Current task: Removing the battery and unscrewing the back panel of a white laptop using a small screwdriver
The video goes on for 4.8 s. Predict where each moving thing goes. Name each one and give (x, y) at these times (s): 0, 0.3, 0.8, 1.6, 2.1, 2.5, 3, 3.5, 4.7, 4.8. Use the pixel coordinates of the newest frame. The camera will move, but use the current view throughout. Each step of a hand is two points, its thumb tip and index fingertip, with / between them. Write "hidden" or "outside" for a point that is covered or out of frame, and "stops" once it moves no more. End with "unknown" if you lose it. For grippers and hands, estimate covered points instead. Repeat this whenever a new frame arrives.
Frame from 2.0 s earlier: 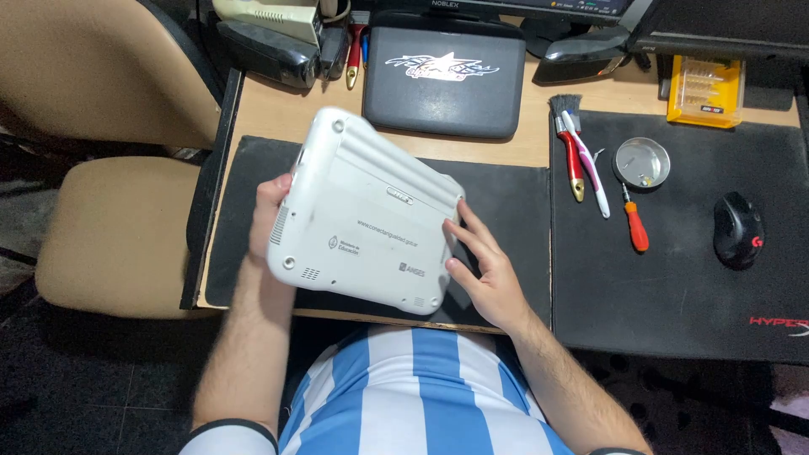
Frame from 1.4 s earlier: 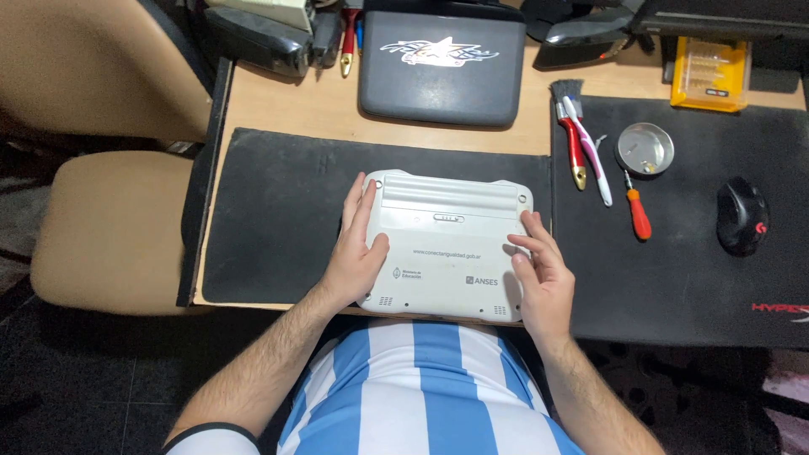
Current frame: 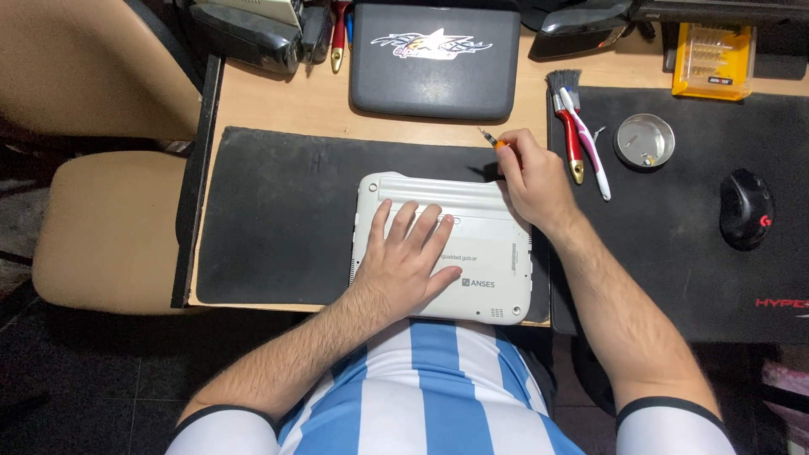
white laptop battery: (444, 193) (444, 193) (450, 195) (458, 189) (455, 185) (418, 195) (300, 142) (299, 138) (278, 106) (278, 106)
orange-handled screwdriver: (503, 148) (515, 146) (508, 159) (515, 156) (513, 154) (519, 151) (514, 150) (512, 149) (524, 164) (518, 165)
left hand: (462, 269)/(449, 224) (467, 278)/(451, 223) (427, 225)/(436, 193) (426, 192)/(438, 176) (441, 180)/(453, 168) (439, 214)/(417, 142) (317, 125)/(277, 136) (319, 146)/(325, 127) (392, 199)/(414, 172) (394, 194)/(419, 177)
right hand: (501, 147)/(499, 144) (523, 131)/(504, 134) (496, 157)/(493, 146) (512, 154)/(514, 142) (510, 148)/(511, 136) (520, 145)/(520, 134) (519, 145)/(518, 135) (518, 144)/(516, 140) (508, 161)/(511, 163) (505, 160)/(505, 162)

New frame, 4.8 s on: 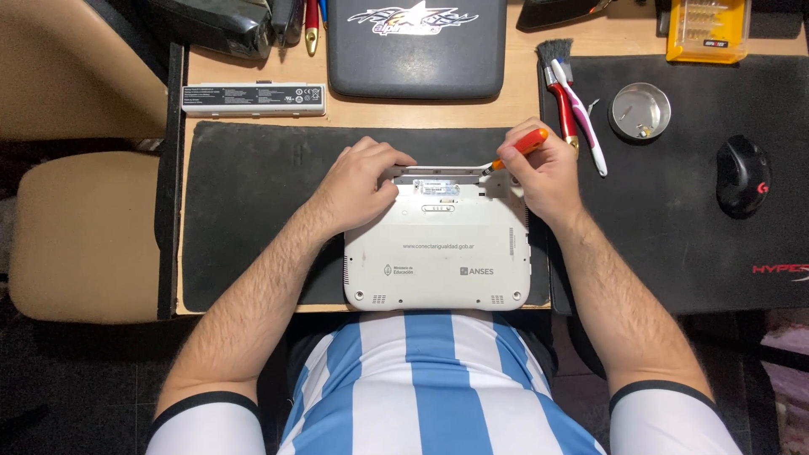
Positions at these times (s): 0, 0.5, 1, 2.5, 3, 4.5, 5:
orange-handled screwdriver: (516, 149) (505, 164) (567, 133) (627, 136) (620, 113) (522, 133) (471, 156)
round metal tin: (640, 111) (640, 111) (640, 111) (576, 191) (565, 197) stops
left hand: (386, 185)/(410, 166) (382, 182)/(411, 172) (389, 185)/(411, 172) (398, 181)/(414, 174) (401, 182)/(411, 173) (408, 169)/(408, 176) (400, 164)/(400, 165)
right hand: (500, 143)/(500, 145) (487, 164)/(493, 151) (546, 131)/(543, 138) (593, 157)/(624, 153) (574, 146)/(612, 124) (501, 132)/(509, 140) (454, 159)/(462, 151)

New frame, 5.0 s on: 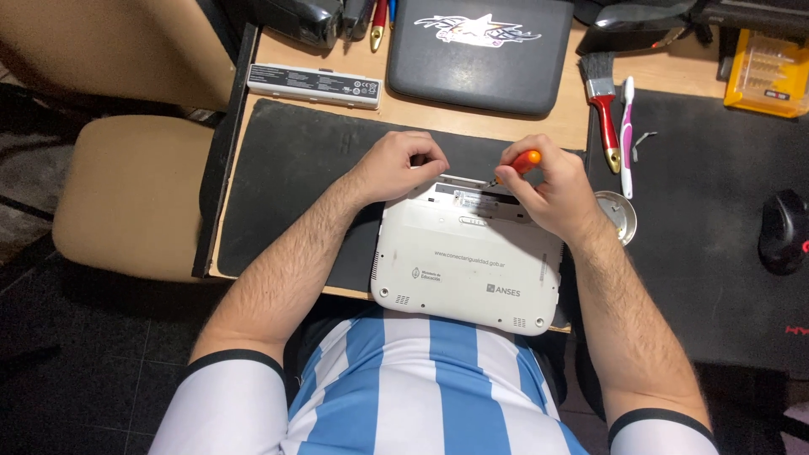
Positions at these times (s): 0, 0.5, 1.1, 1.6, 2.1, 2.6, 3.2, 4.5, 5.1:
orange-handled screwdriver: (517, 167) (506, 180) (504, 177) (510, 176) (510, 181) (505, 182) (505, 180) (600, 158) (641, 162)
right hand: (500, 167)/(509, 160) (489, 176)/(500, 173) (493, 180)/(507, 152) (520, 172)/(511, 147) (503, 192)/(522, 157) (507, 184)/(499, 171) (504, 189)/(507, 160) (598, 147)/(593, 140) (612, 178)/(621, 174)

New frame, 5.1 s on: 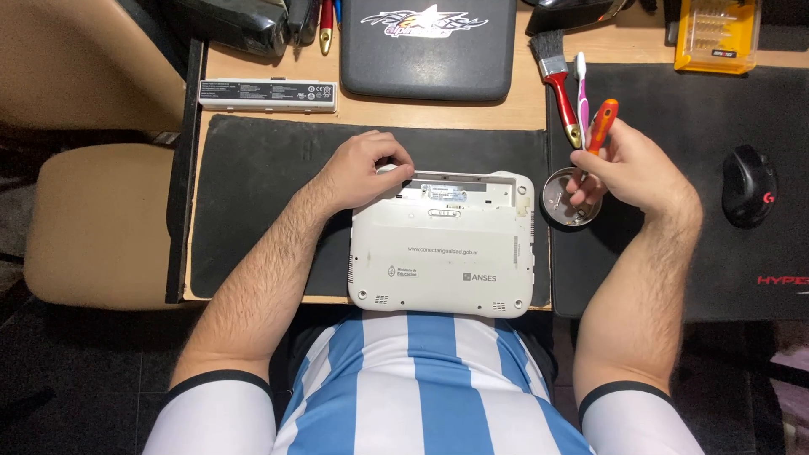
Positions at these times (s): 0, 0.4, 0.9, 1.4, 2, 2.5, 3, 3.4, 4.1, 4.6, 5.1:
orange-handled screwdriver: (598, 136) (586, 129) (508, 163) (507, 171) (499, 169) (501, 171) (501, 168) (504, 171) (507, 164) (554, 154) (586, 131)
right hand: (573, 155)/(581, 150) (557, 135)/(558, 141) (488, 168)/(505, 155) (492, 179)/(496, 165) (506, 169)/(501, 160) (518, 157)/(511, 159) (517, 156)/(490, 152) (506, 186)/(495, 148) (518, 152)/(496, 155) (536, 180)/(532, 154) (570, 137)/(572, 137)

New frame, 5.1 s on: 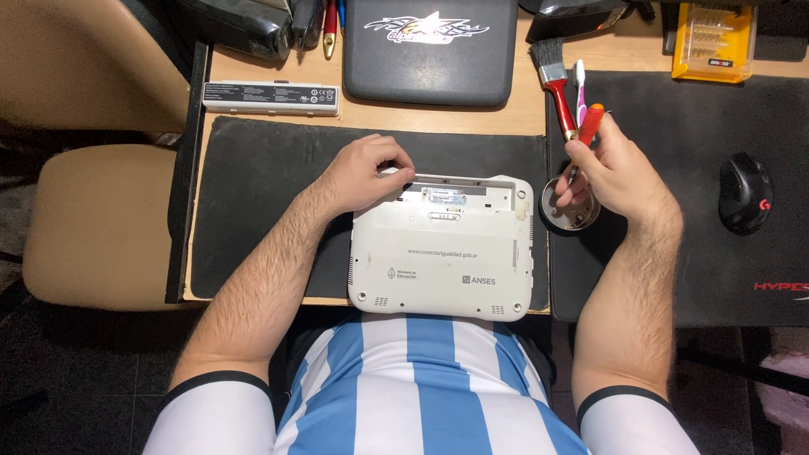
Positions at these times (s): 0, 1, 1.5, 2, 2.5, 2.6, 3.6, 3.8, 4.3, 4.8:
orange-handled screwdriver: (585, 136) (535, 171) (527, 181) (532, 175) (532, 177) (533, 178) (526, 174) (532, 176) (525, 164) (526, 166)
right hand: (570, 142)/(572, 142) (516, 185)/(519, 174) (525, 182)/(527, 173) (531, 178)/(529, 168) (536, 175)/(524, 173) (542, 178)/(533, 161) (533, 172)/(518, 164) (525, 193)/(527, 164) (521, 168)/(509, 143) (525, 172)/(508, 152)

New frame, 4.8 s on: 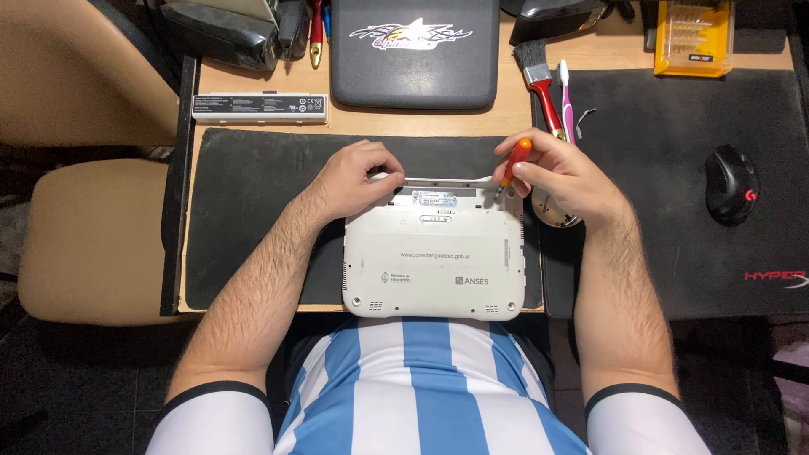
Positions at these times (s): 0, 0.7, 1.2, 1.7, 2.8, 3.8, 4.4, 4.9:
orange-handled screwdriver: (513, 166) (568, 136) (576, 137) (480, 167) (473, 184) stops
right hand: (513, 172)/(495, 153) (551, 149)/(556, 122) (557, 140)/(557, 157) (465, 180)/(477, 156) (471, 189)/(479, 158) (485, 159)/(461, 153) (482, 163)/(462, 163) (468, 189)/(467, 153)

